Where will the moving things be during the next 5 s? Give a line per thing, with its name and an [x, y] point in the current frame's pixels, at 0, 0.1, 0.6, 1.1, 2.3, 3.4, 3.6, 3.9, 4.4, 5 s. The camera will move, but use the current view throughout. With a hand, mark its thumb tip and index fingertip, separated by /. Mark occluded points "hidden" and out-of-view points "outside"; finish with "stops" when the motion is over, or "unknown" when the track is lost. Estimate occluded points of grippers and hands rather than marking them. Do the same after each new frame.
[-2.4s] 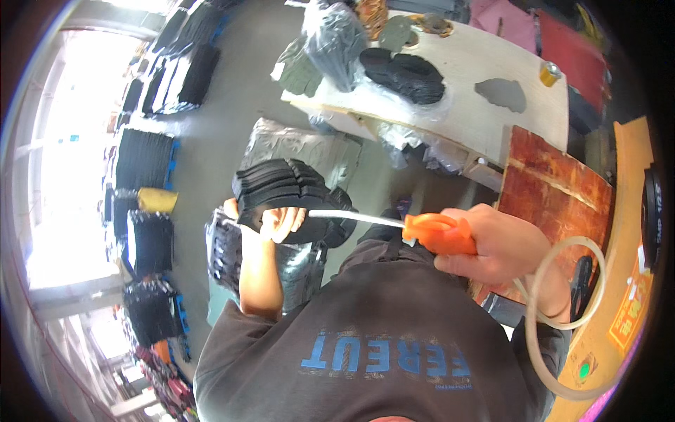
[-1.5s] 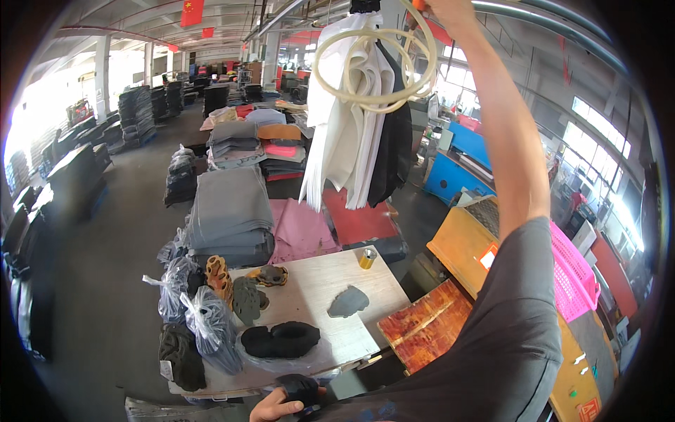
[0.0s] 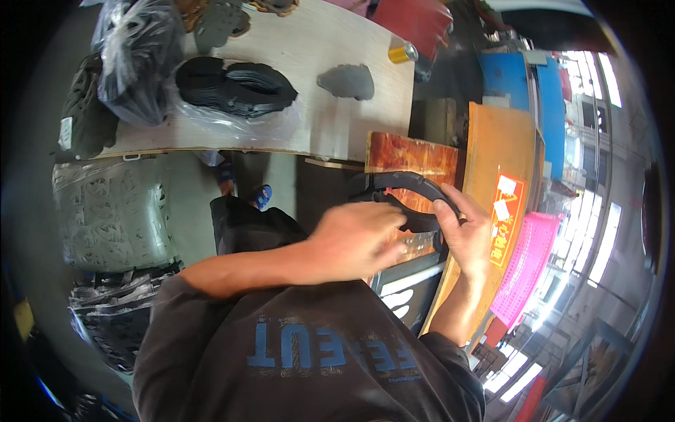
stack of black rubber sole cutouts: [403, 185] [416, 191] [426, 202] [399, 161] [235, 75] [242, 78] [245, 78] [257, 88] [257, 90] [257, 103]
clear plastic bag: [237, 127] [237, 127] [237, 127] [237, 127] [237, 127] [237, 127] [237, 127] [237, 127] [235, 122] [312, 189]
black rubber sheet with sole-shaped holes: hidden hidden hidden hidden hidden hidden [256, 52] [400, 302] stops
left hand: [396, 248]/[395, 221] [356, 197]/[350, 199] [377, 155]/[398, 168] [347, 150]/[361, 143] [198, 57]/[199, 64] [212, 95]/[218, 54] [269, 63]/[260, 56] [288, 77]/[272, 74] [281, 80]/[263, 77] [307, 65]/[308, 49]
right hand: [437, 204]/[445, 186] [451, 211]/[458, 193] [481, 209]/[486, 194] [469, 154]/[468, 147] [294, 83]/[288, 82] [266, 116]/[257, 63] [277, 115]/[283, 56] [291, 137]/[317, 98] [264, 114]/[286, 94] [281, 202]/[285, 193]

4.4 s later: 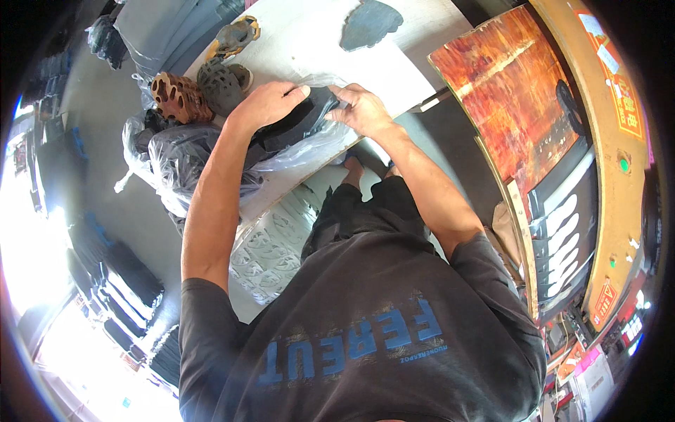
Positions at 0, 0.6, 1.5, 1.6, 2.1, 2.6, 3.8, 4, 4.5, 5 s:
stack of black rubber sole cutouts: [295, 118] [310, 130] stops
clear plastic bag: [309, 146] [353, 132] stops
black rubber sheet with sole-shaped holes: [570, 211] [570, 211] [581, 222] [578, 225] [569, 233] [572, 229] [604, 218] stops
sole-shaped cutting die: hidden hidden [568, 299] [568, 299] [568, 299] [560, 291] [570, 191] [572, 177] hidden hidden
large worn red cutting board: [506, 105] [506, 105] [506, 105] [506, 105] [506, 105] [506, 105] [506, 105] [520, 81] [538, 71] [563, 87]
left hand: [307, 89]/[296, 94] [303, 69]/[292, 53] [546, 214]/[536, 217] [524, 221]/[514, 222] [517, 194]/[509, 202] [517, 191]/[506, 185] [514, 196]/[511, 195] [526, 172]/[523, 172] [562, 141]/[559, 138] [563, 144]/[561, 142]
right hand: [327, 119]/[329, 87] [403, 174]/[402, 162] [554, 292]/[549, 292] [542, 304]/[538, 305] [535, 292]/[531, 294] [552, 281]/[559, 288] [577, 208]/[580, 208] [572, 219]/[570, 218] [600, 245]/[601, 250] [578, 217]/[579, 216]

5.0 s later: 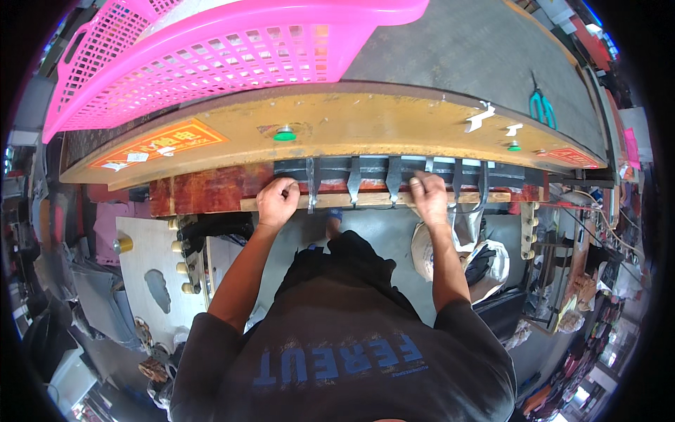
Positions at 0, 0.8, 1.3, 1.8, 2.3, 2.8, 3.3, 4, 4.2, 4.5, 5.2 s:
sole-shaped cutting die: hidden [340, 174] [390, 199] [381, 171] [380, 169] [378, 168] [377, 166] [419, 191] [416, 170] [416, 156] [417, 159]
large worn red cutting board: [209, 190] [220, 223] [223, 251] [227, 219] [210, 186] [224, 186] [226, 219] [231, 245] [231, 225] [226, 196] [225, 181]
left hand: [295, 184]/[294, 185] [326, 238]/[327, 225] [324, 273]/[329, 266] [344, 253]/[346, 244] [355, 199]/[349, 177] [355, 202]/[349, 185] [354, 229]/[354, 222] [356, 256]/[357, 250] [360, 242]/[361, 237] [375, 228]/[375, 218] [384, 188]/[374, 176]
right hand: [417, 179]/[420, 173] [333, 212]/[344, 179] [378, 238]/[385, 214] [437, 186]/[450, 172] [437, 169]/[442, 159] [411, 183]/[415, 185] [369, 201]/[381, 172] [406, 231]/[411, 209] [417, 206]/[429, 182] [504, 166]/[515, 160] [418, 182]/[422, 169]

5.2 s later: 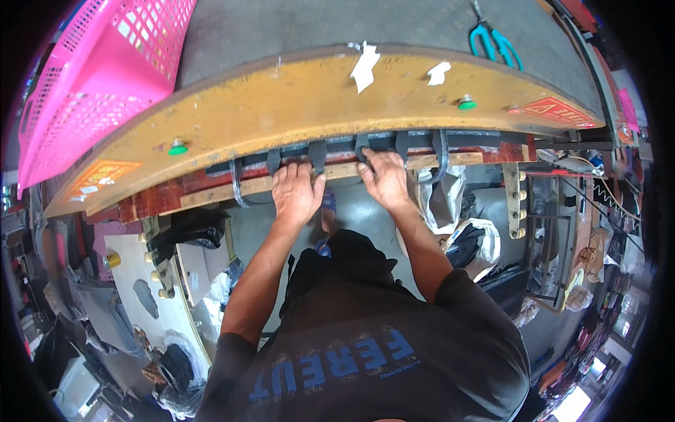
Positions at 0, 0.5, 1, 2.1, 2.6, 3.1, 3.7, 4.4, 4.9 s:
sole-shaped cutting die: [355, 140] [354, 143] [386, 179] hidden hidden [390, 147] [444, 181] [432, 147] [432, 146]
large worn red cutting board: [158, 198] [172, 220] [183, 257] [162, 206] [170, 203] [176, 234] [190, 264] [179, 225] [162, 196]
left hand: [322, 178]/[309, 166] [330, 208]/[320, 217] [341, 259]/[330, 270] [344, 184]/[339, 178] [347, 190]/[341, 180] [347, 229]/[338, 234] [351, 268]/[338, 281] [342, 237]/[333, 238] [349, 182]/[342, 174]
right hand: [363, 166]/[366, 150] [368, 178]/[379, 154] [399, 229]/[398, 199] [425, 142]/[436, 121] [383, 177]/[382, 173] [388, 179]/[412, 148] [433, 219]/[443, 198] [459, 186]/[468, 175] [443, 138]/[468, 116]

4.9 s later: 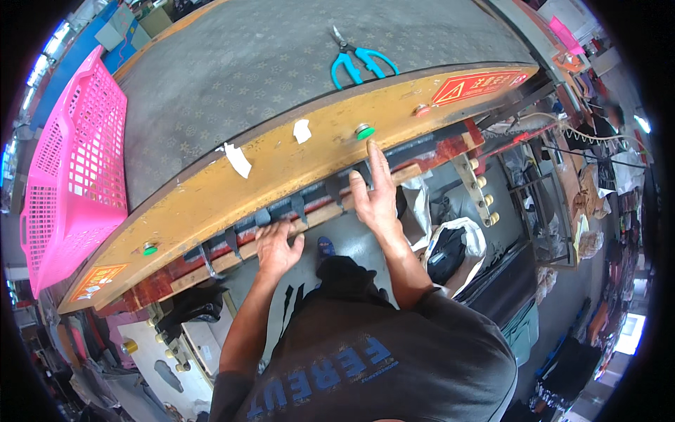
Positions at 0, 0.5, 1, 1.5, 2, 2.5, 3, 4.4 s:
black rubber sheet with sole-shaped holes: [297, 203] [297, 203] [297, 203] [312, 235] [313, 232] [311, 260] [301, 256] [309, 254]
sole-shaped cutting die: [364, 177] [363, 177] [362, 176] [401, 194] [433, 216] stops
large worn red cutting board: [153, 285] [158, 284] [170, 304] [185, 332] stops
left hand: [300, 236]/[292, 232] [301, 234]/[293, 233] [303, 271]/[301, 273] [243, 335]/[248, 335] [253, 333]/[261, 331] [270, 366]/[270, 366] [256, 326]/[274, 330] [299, 331]/[300, 337]
right hand: [355, 172]/[372, 142] [329, 207]/[330, 201] [362, 204]/[377, 176] [406, 224]/[413, 201] [443, 231]/[454, 218] [438, 300]/[442, 303] [309, 338]/[275, 332] [314, 222]/[316, 234]

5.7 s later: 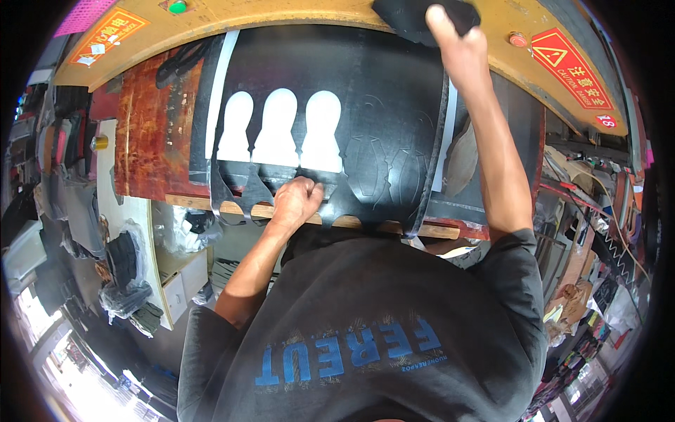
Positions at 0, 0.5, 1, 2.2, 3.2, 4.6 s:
black rubber sheet with sole-shaped holes: [348, 100] [346, 107] [344, 90] [346, 74] stops
bunch of black rubber sole cutouts: [424, 17] [370, 194] [435, 138] [527, 95] [322, 120] [443, 249]
left hand: [316, 188]/[306, 196] [340, 168]/[336, 177] [374, 194]/[370, 203] [397, 195]/[396, 198] [303, 129]/[298, 113] [452, 191]/[430, 209]
right hand: [426, 18]/[422, 18] [376, 207]/[353, 178] [444, 148]/[443, 121] [561, 106]/[557, 105] [370, 106]/[365, 103] [447, 273]/[451, 262]

